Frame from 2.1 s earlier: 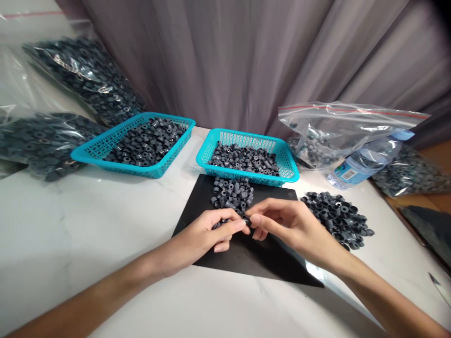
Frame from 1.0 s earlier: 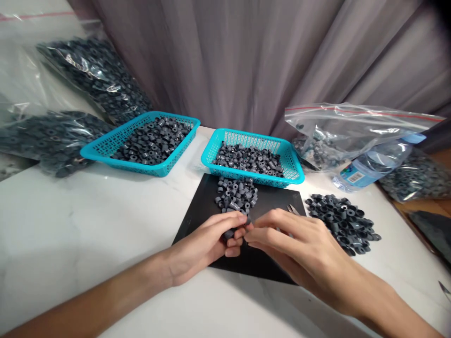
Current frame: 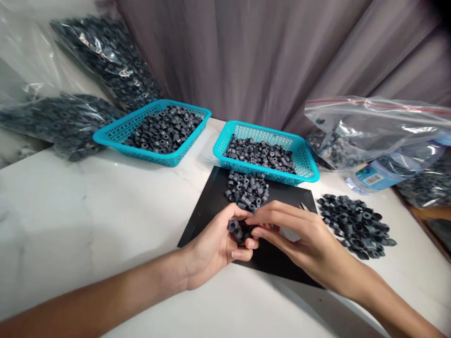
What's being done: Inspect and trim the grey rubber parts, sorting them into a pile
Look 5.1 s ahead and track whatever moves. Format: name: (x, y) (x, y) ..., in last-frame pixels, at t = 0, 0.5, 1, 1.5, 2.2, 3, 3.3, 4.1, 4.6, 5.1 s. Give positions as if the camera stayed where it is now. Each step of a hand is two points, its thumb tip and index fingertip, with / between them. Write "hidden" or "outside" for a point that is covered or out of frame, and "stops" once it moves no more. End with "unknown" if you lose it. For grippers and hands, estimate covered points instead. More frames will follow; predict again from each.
handful of grey rubber parts: (239, 231) (241, 231) hidden hidden (208, 197) (233, 213) (233, 210) (237, 214) (239, 223) (244, 230)
left hand: (248, 212)/(253, 226) (251, 207)/(263, 227) (229, 168)/(218, 189) (243, 190)/(231, 212) (232, 213)/(223, 213) (260, 225)/(254, 228) (260, 220)/(256, 223) (263, 225)/(258, 229) (265, 218)/(262, 227) (261, 208)/(256, 232)
right hand: (261, 234)/(243, 229) (275, 205)/(263, 203) (256, 219)/(252, 205) (262, 218)/(260, 217) (267, 218)/(267, 216) (273, 231)/(276, 221) (276, 225)/(278, 218) (274, 222)/(276, 215) (274, 222)/(274, 214) (269, 224)/(267, 218)

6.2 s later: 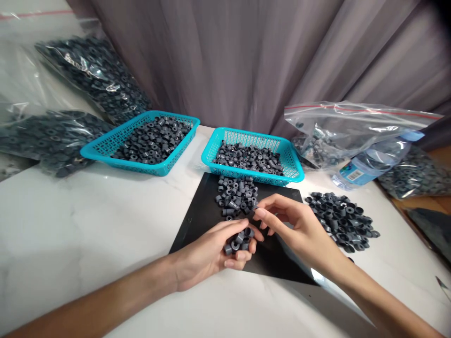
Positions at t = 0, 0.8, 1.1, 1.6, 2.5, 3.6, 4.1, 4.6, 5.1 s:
handful of grey rubber parts: (239, 241) (237, 240) (236, 238) (236, 237) (215, 213) (231, 231) (235, 233) (222, 215) (223, 220)
single grey rubber part: hidden hidden hidden hidden hidden (208, 292) (208, 292) (208, 292) (241, 221)
left hand: (250, 218)/(260, 237) (250, 216)/(259, 230) (247, 215)/(260, 231) (247, 213)/(262, 231) (233, 197)/(229, 211) (244, 211)/(250, 224) (248, 215)/(255, 225) (234, 201)/(239, 211) (235, 206)/(246, 215)
right hand: (258, 213)/(257, 217) (271, 228)/(263, 236) (271, 238)/(264, 243) (272, 219)/(258, 214) (258, 235)/(244, 235) (255, 233)/(241, 227) (255, 230)/(248, 211) (226, 292)/(226, 262) (250, 229)/(248, 226)

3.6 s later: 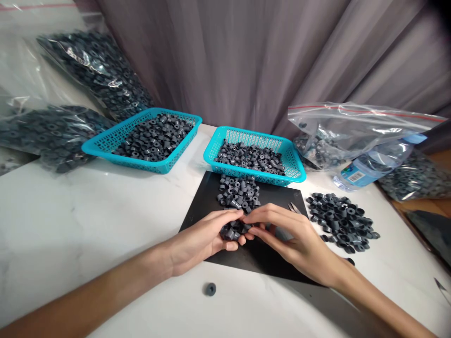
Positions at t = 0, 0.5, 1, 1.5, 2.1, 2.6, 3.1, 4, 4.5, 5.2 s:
handful of grey rubber parts: (233, 230) (237, 232) (224, 214) (225, 219) (230, 231) (230, 229) (212, 206) (231, 234) (228, 219) (228, 217)
single grey rubber part: (210, 289) (210, 289) (210, 289) (244, 220) hidden hidden hidden hidden hidden hidden
left hand: (247, 210)/(252, 223) (251, 214)/(257, 224) (236, 199)/(242, 210) (238, 205)/(248, 214) (249, 209)/(249, 225) (244, 207)/(253, 222) (228, 190)/(226, 203) (239, 214)/(248, 223) (237, 198)/(241, 216) (240, 200)/(236, 216)
right hand: (258, 232)/(243, 225) (257, 229)/(250, 210) (228, 290)/(228, 261) (252, 228)/(251, 225) (247, 231)/(241, 223) (251, 227)/(242, 219) (245, 228)/(239, 225) (248, 218)/(240, 232) (240, 229)/(236, 226) (250, 218)/(246, 221)

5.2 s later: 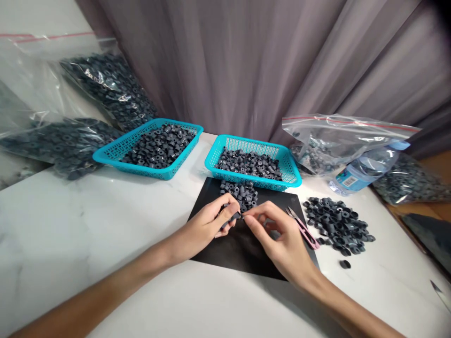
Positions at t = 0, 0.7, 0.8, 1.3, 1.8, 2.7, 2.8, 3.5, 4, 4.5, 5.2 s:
clear zip bag with red seal, partly filled: (334, 144) (334, 144) (334, 144) (334, 144) (334, 144) (333, 141) (330, 141) (330, 141) (353, 127) (350, 135) (350, 135)
handful of grey rubber parts: (228, 220) (234, 228) (234, 229) (235, 231) (229, 225) hidden hidden hidden hidden hidden hidden
left hand: (239, 204)/(236, 219) (245, 205)/(251, 224) (248, 206)/(251, 227) (247, 206)/(251, 227) (240, 202)/(245, 222) (344, 124)/(328, 133) (339, 129)/(324, 136) (355, 135)/(346, 134) (424, 73)/(362, 89) (279, 126)/(265, 136) (235, 220)/(237, 218)
right hand: (248, 220)/(245, 224) (258, 210)/(252, 217) (258, 209)/(252, 217) (253, 215)/(246, 225) (252, 228)/(248, 233) (236, 224)/(239, 227) (236, 224)/(240, 227) (239, 225)/(241, 225) (239, 224)/(241, 224) (243, 225)/(244, 227) (244, 218)/(242, 215)

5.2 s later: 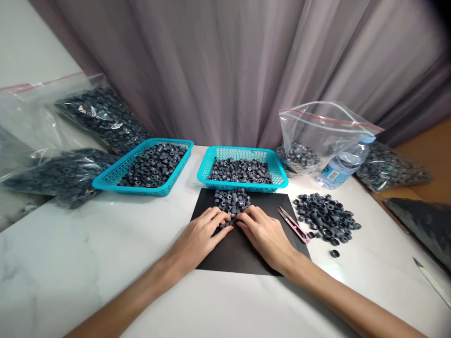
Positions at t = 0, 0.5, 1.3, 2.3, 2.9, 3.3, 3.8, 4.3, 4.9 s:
small handful of grey rubber parts: hidden (231, 222) (231, 230) (229, 231) (231, 238) (232, 238) (232, 242) (234, 236) (236, 236)
left hand: (231, 228)/(233, 225) (233, 222)/(231, 220) (228, 216)/(243, 222) (229, 219)/(247, 226) (230, 215)/(247, 232) (233, 219)/(249, 229) (233, 219)/(250, 223) (233, 220)/(247, 232) (246, 244)/(253, 233)
right hand: (240, 224)/(238, 221) (246, 232)/(247, 236) (246, 238)/(244, 233) (252, 227)/(247, 225) (252, 231)/(245, 225) (247, 229)/(235, 225) (233, 243)/(225, 241) (313, 212)/(314, 208) (283, 217)/(286, 212)

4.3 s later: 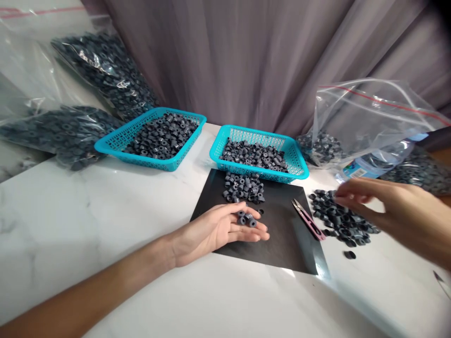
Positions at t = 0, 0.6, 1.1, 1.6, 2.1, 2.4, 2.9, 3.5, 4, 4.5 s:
small handful of grey rubber parts: (246, 220) (248, 220) (246, 221) (239, 227) (236, 227) (229, 224) (232, 226) (233, 220) stops
left hand: (246, 202)/(261, 218) (260, 230)/(266, 219) (243, 225)/(263, 219) (231, 225)/(263, 219) (239, 197)/(263, 218) (241, 202)/(250, 222) (251, 208)/(250, 218) (240, 211)/(250, 213) (243, 212)/(254, 215) (245, 208)/(254, 214)
right hand: (338, 206)/(336, 202) (298, 208)/(302, 203) (254, 223)/(241, 217) (262, 221)/(250, 216) (264, 219)/(253, 214) (261, 213)/(257, 211) (256, 219)/(253, 216) (259, 219)/(254, 213) stops

